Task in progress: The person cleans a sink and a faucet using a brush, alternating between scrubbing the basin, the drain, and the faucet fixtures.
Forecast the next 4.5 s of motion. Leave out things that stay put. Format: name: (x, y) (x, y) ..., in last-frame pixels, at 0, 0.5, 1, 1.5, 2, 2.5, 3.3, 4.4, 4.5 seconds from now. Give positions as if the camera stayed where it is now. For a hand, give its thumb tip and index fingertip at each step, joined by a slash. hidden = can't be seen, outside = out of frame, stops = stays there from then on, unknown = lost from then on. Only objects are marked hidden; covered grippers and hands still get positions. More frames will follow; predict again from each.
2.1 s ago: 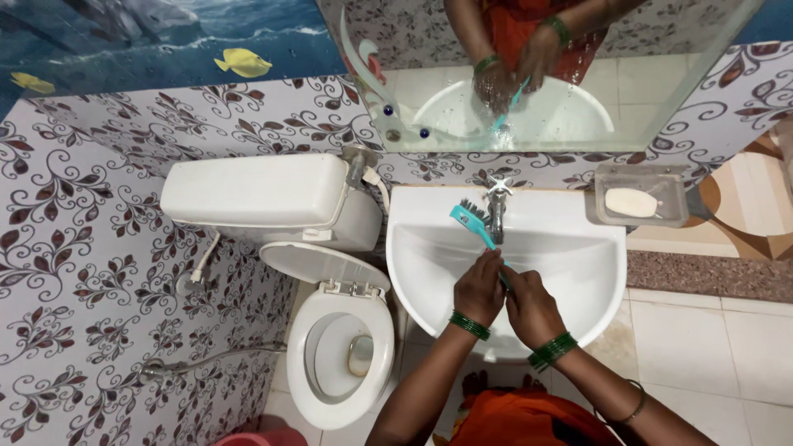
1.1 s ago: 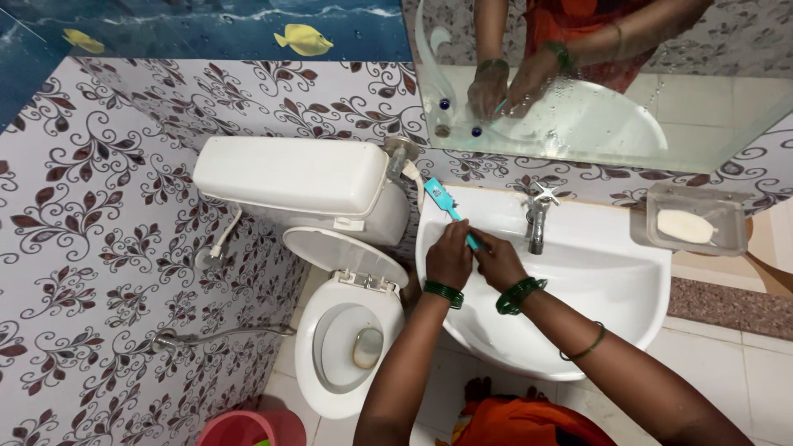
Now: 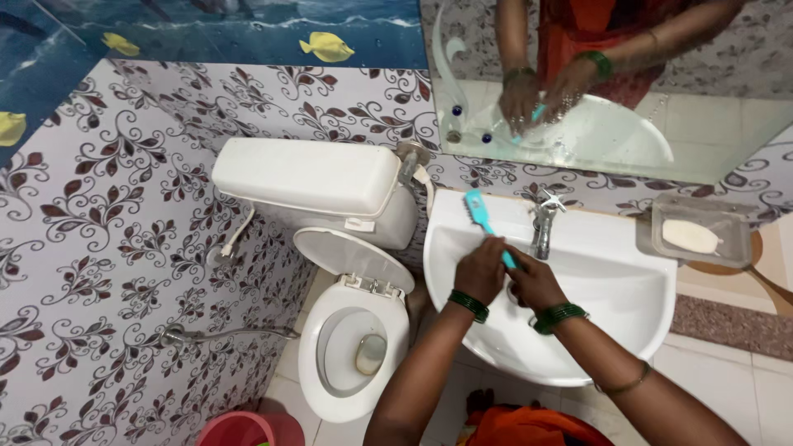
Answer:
turquoise scrub brush: (486, 225) (455, 225) (457, 229) (446, 257) (493, 235) (460, 249) (460, 267) (478, 311) (474, 298)
left hand: (498, 260)/(500, 238) (476, 254)/(476, 237) (484, 258)/(480, 244) (481, 279)/(481, 273) (513, 270)/(516, 261) (488, 280)/(487, 271) (498, 293)/(496, 284) (522, 328)/(517, 326) (514, 317)/(512, 316)
right hand: (505, 268)/(498, 245) (483, 258)/(476, 237) (490, 264)/(483, 245) (496, 285)/(486, 271) (527, 272)/(518, 261) (497, 283)/(490, 268) (508, 296)/(502, 288) (533, 334)/(528, 326) (523, 324)/(521, 314)

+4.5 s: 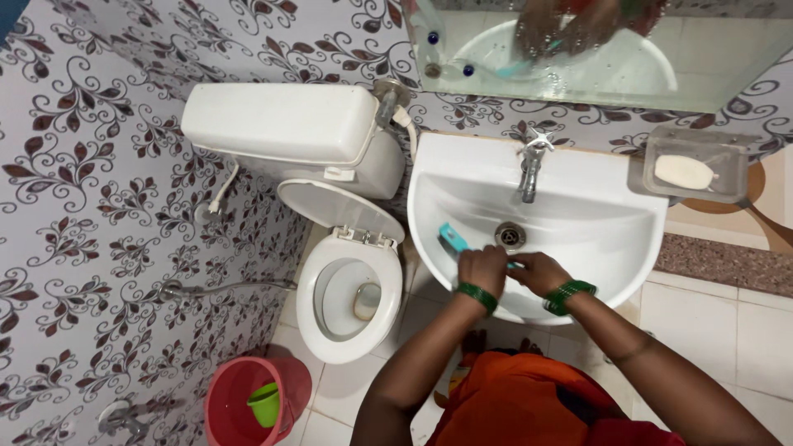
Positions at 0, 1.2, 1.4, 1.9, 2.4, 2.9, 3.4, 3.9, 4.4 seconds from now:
turquoise scrub brush: (460, 245) (497, 276) (500, 267) (515, 218) (534, 212) (551, 212) (540, 209) (576, 218) (634, 223)
left hand: (499, 264)/(497, 263) (557, 300)/(544, 285) (561, 291)/(547, 277) (546, 247)/(536, 235) (574, 271)/(564, 234) (590, 281)/(581, 236) (578, 267)/(567, 225) (616, 283)/(604, 239) (674, 300)/(664, 250)
right hand: (509, 270)/(508, 261) (559, 294)/(553, 282) (561, 287)/(554, 277) (564, 249)/(546, 229) (589, 257)/(571, 233) (605, 265)/(592, 238) (593, 255)/(579, 229) (631, 267)/(618, 242) (695, 280)/(685, 250)

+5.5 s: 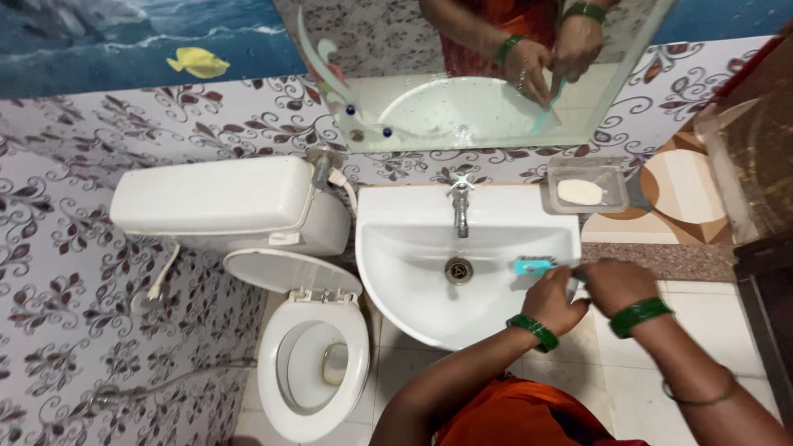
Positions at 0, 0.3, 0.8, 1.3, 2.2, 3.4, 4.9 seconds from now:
turquoise scrub brush: (545, 266) (542, 250) (518, 260) (537, 247) (518, 258) (494, 289) (518, 313)
left hand: (585, 303)/(568, 269) (588, 288)/(568, 252) (562, 290)/(543, 260) (588, 285)/(564, 240) (563, 289)/(547, 255) (540, 313)/(533, 277) (526, 330)/(517, 318)
right hand: (593, 284)/(575, 273) (583, 280)/(572, 259) (558, 268)/(544, 262) (589, 261)/(575, 253) (563, 269)/(550, 261) (540, 287)/(532, 279) (535, 312)/(527, 307)

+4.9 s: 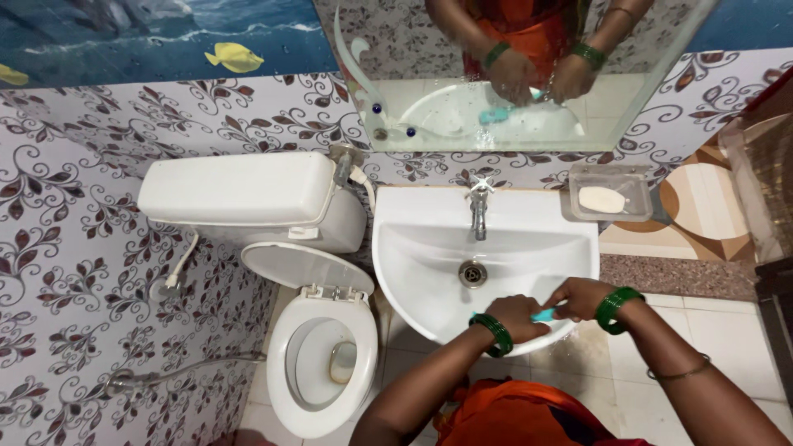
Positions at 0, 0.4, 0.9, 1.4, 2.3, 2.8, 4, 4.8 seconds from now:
turquoise scrub brush: (538, 317) (555, 314) (555, 305) (490, 298) (490, 281) (513, 265) (529, 263) (502, 310)
left hand: (546, 334)/(536, 322) (569, 335)/(552, 320) (572, 328)/(570, 300) (524, 317)/(516, 296) (536, 313)/(520, 284) (559, 310)/(540, 267) (565, 303)/(552, 261) (532, 319)/(520, 306)
right hand: (554, 317)/(546, 311) (576, 315)/(563, 308) (581, 302)/(573, 294) (528, 302)/(518, 292) (528, 288)/(521, 281) (552, 278)/(543, 272) (563, 275)/(558, 271) (536, 311)/(530, 303)

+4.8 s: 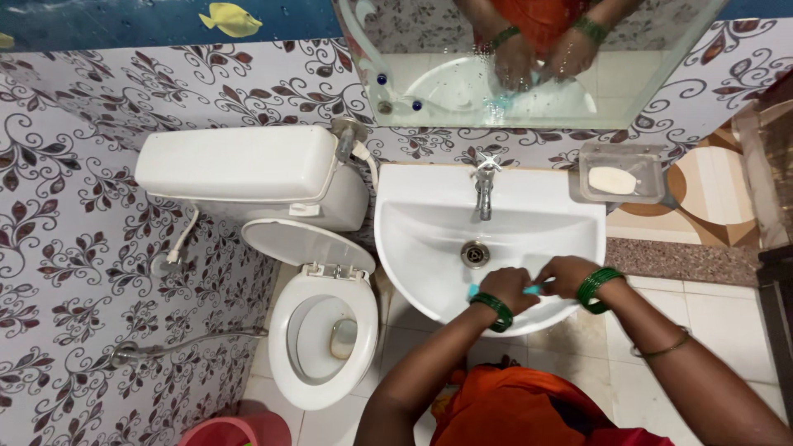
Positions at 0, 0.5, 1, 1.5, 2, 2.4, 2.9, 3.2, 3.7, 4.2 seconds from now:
turquoise scrub brush: (506, 291) (480, 299) (504, 301) (420, 243) (440, 270) (437, 270) (441, 262) (450, 269) (450, 256) (504, 282)
left hand: (536, 300)/(525, 288) (516, 310)/(506, 295) (543, 311)/(530, 295) (453, 254)/(455, 252) (481, 274)/(479, 269) (488, 289)/(475, 275) (468, 275)/(472, 278) (478, 287)/(479, 287) (473, 279)/(477, 279) (533, 308)/(530, 304)
right hand: (540, 292)/(534, 285) (520, 301)/(512, 294) (551, 299)/(542, 292) (466, 263)/(462, 251) (491, 281)/(488, 271) (489, 284)/(485, 275) (493, 284)/(476, 266) (500, 295)/(486, 284) (493, 291)/(484, 278) (547, 307)/(545, 307)

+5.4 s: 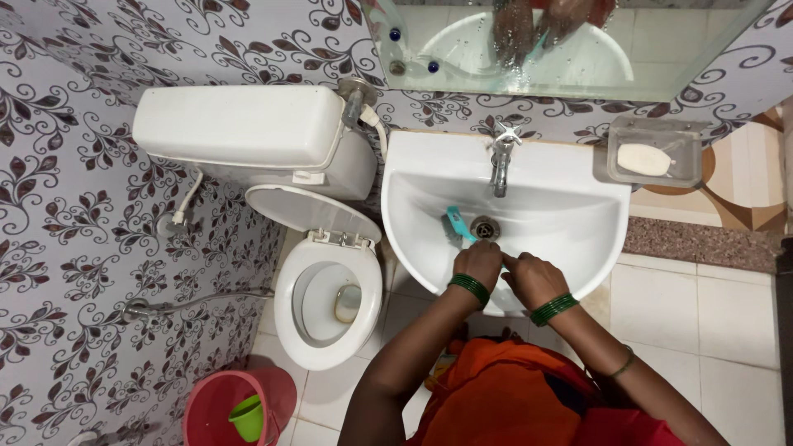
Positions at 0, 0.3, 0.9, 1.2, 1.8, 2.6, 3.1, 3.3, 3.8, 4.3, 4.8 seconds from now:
turquoise scrub brush: (467, 234) (508, 260) (507, 239) (496, 260) (504, 257) (489, 261) (478, 248) (517, 258) (488, 248) (496, 239) (503, 244)
left hand: (490, 263)/(489, 256) (539, 283)/(534, 278) (530, 264)/(528, 258) (517, 284)/(519, 280) (533, 280)/(533, 275) (516, 291)/(512, 287) (501, 270)/(502, 268) (539, 284)/(536, 285) (511, 271)/(512, 271) (515, 258)/(515, 259) (524, 265)/(524, 268)
right hand: (508, 276)/(501, 254) (548, 286)/(544, 279) (548, 272)/(531, 259) (544, 298)/(524, 281) (555, 287)/(538, 271) (542, 308)/(526, 285) (534, 275)/(510, 261) (558, 294)/(545, 279) (544, 278)/(521, 262) (544, 275)/(521, 254) (548, 281)/(529, 261)

